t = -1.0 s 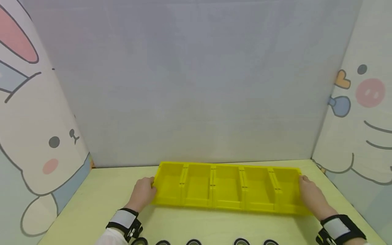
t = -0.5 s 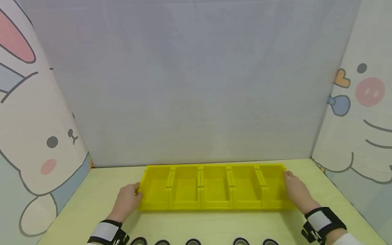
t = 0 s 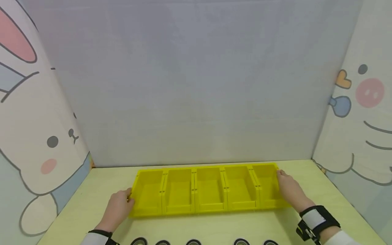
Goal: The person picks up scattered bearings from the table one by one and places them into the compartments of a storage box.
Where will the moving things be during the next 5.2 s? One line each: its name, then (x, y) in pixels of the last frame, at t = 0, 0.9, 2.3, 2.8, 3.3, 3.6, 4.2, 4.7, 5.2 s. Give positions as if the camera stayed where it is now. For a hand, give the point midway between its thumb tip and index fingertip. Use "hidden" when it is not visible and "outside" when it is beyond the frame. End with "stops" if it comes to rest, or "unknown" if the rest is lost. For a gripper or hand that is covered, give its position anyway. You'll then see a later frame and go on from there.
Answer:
black and silver ring bearing: (271, 244) (271, 244) hidden hidden hidden (274, 218) (265, 182) (265, 182) (264, 185)
right hand: (266, 171) (264, 162) outside unknown

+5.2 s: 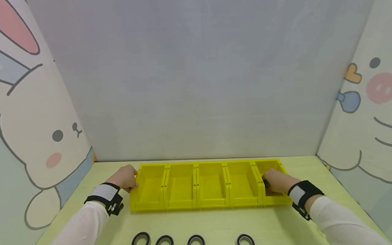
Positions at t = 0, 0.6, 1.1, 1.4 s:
right hand: (252, 181) (250, 181) (245, 154) (236, 170)

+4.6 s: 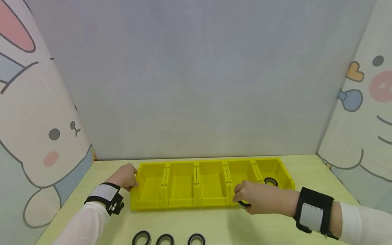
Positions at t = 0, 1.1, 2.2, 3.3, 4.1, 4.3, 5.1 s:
black and silver ring bearing: (244, 202) (239, 175) (238, 184) hidden (241, 184) stops
right hand: (230, 198) (229, 173) (228, 180) (196, 188) (185, 227) (183, 231) (184, 241)

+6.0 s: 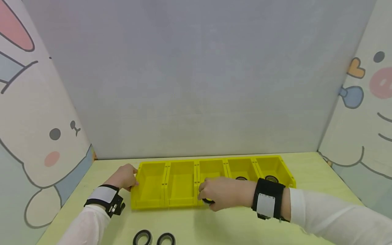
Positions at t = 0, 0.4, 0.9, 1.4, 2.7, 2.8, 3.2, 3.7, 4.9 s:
black and silver ring bearing: (208, 200) (211, 179) stops
right hand: (199, 196) (202, 177) (203, 176) (201, 179) (184, 158) (175, 161) (148, 202) (150, 232) (159, 236)

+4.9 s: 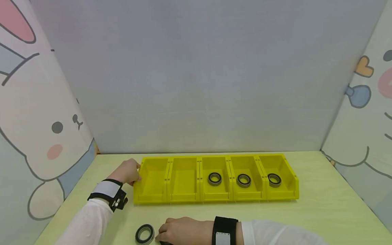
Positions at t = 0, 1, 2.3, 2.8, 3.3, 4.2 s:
black and silver ring bearing: (165, 242) (179, 189) (180, 183) (180, 184) (182, 183) (184, 181)
right hand: (161, 231) (177, 186) (180, 179) (179, 178) (153, 181) (134, 239)

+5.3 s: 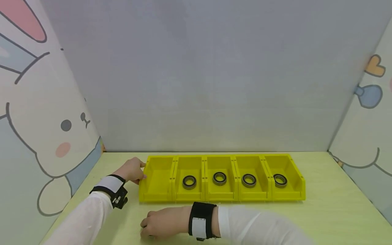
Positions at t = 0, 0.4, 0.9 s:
black and silver ring bearing: (149, 235) (153, 199) hidden
right hand: (150, 226) (151, 194) unknown

